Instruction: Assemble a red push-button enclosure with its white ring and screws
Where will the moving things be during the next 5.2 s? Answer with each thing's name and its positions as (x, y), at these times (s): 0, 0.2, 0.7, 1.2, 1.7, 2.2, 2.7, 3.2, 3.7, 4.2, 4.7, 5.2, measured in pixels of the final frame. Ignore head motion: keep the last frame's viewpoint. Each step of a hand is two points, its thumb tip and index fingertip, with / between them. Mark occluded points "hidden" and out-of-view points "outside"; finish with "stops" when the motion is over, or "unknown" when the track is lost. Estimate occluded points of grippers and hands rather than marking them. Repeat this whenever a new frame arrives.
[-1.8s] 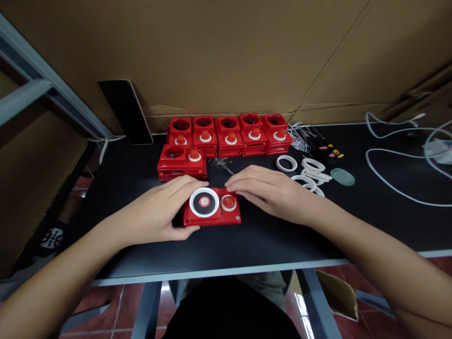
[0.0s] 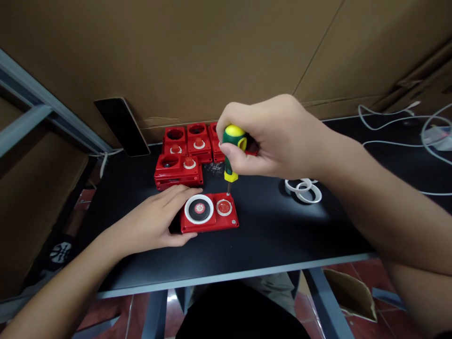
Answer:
green and yellow screwdriver: (232, 160) (231, 160) (230, 162) (226, 168) (235, 172) (235, 164) (234, 165) (238, 166) stops
right hand: (221, 149)/(228, 145) (220, 150)/(225, 145) (215, 161)/(220, 154) (209, 171)/(215, 163) (204, 179)/(219, 164) (236, 177)/(229, 175) (234, 177)/(229, 175) (216, 171)/(232, 163) (213, 168)/(230, 161) (214, 166)/(233, 161) (223, 164)/(232, 159) (219, 162)/(231, 157)

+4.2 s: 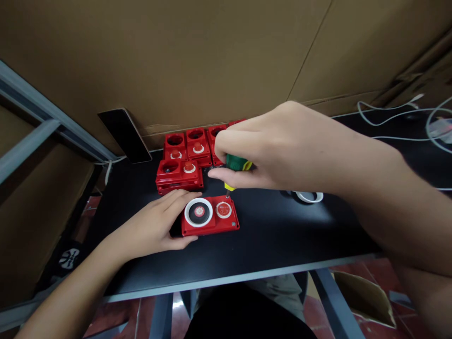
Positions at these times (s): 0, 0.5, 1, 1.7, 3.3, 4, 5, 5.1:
right hand: (210, 170)/(229, 165) (219, 168)/(229, 163) (215, 166)/(228, 161) (217, 164)/(229, 162) unknown

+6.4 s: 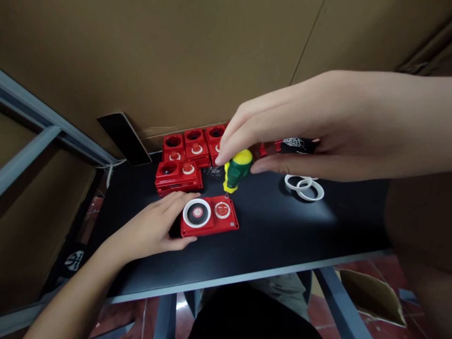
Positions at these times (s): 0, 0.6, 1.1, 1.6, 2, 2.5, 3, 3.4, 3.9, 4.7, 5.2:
right hand: (250, 164)/(227, 176) (220, 167)/(214, 161) (215, 178)/(233, 158) (253, 156)/(227, 168) (231, 167)/(229, 163) (225, 188)/(221, 159) (249, 157)/(223, 173) (219, 169)/(209, 162) (202, 170)/(223, 156) (247, 152)/(229, 163) (222, 162)/(202, 156)

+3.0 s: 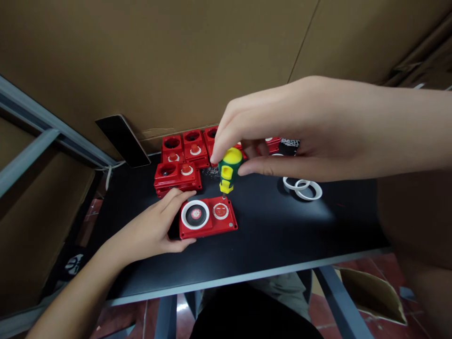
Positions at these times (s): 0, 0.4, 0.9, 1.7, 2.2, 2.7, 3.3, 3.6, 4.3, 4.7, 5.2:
right hand: (245, 158)/(220, 174) (216, 170)/(206, 164) (199, 171)/(221, 158) (243, 153)/(226, 164) (219, 163)/(200, 158) (204, 162)/(201, 151) (213, 177)/(235, 157) (250, 166)/(227, 163) (235, 168)/(247, 166) (216, 176)/(236, 162) (205, 175)/(245, 157)

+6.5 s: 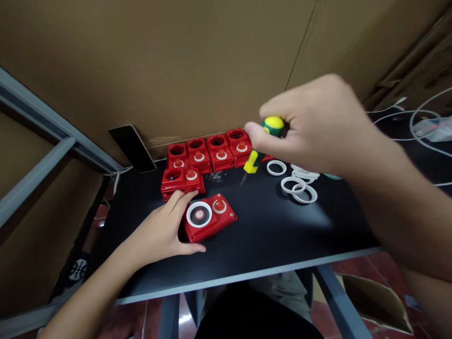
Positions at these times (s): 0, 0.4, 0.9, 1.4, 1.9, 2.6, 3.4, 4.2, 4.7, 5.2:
red enclosure with white-ringed black disc: (210, 217) (209, 219) (212, 240) (208, 236) (207, 237) (208, 238) (206, 233) (200, 220) stops
green and yellow screwdriver: (260, 147) (279, 242) (251, 240) (246, 209) (243, 202) (243, 203) (243, 199) (244, 196) (250, 184) (248, 186)
left hand: (203, 245)/(198, 193) (195, 245)/(197, 193) (195, 236)/(187, 220) (204, 261)/(210, 212) (206, 247)/(208, 231) (208, 253)/(209, 235) (204, 243)/(210, 233) (206, 238)/(205, 204) (206, 236)/(205, 207) (208, 237)/(208, 210)
right hand: (247, 133)/(293, 138) (245, 212)/(261, 231) (231, 215)/(219, 221) (232, 186)/(245, 199) (227, 177)/(250, 187) (227, 178)/(249, 190) (234, 175)/(250, 187) (241, 191)/(245, 178) (257, 185)/(256, 184) (254, 187)/(254, 183)

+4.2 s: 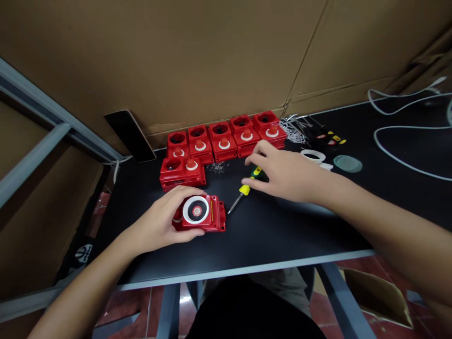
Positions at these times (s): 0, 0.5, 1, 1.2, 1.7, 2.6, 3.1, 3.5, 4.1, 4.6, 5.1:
green and yellow screwdriver: (246, 188) (253, 176) (251, 178) (256, 176) stops
small silver screw: hidden hidden hidden hidden hidden hidden hidden hidden hidden (311, 113) (238, 186)
right hand: (244, 183)/(248, 170) (261, 177)/(259, 176) (257, 180)/(258, 175) (274, 145)/(275, 143) (323, 116)/(307, 119) (300, 143)/(304, 133) (296, 143)/(302, 132) (295, 143)/(300, 132) (308, 136)/(305, 136) (314, 115)/(308, 114) (245, 185)/(243, 189)

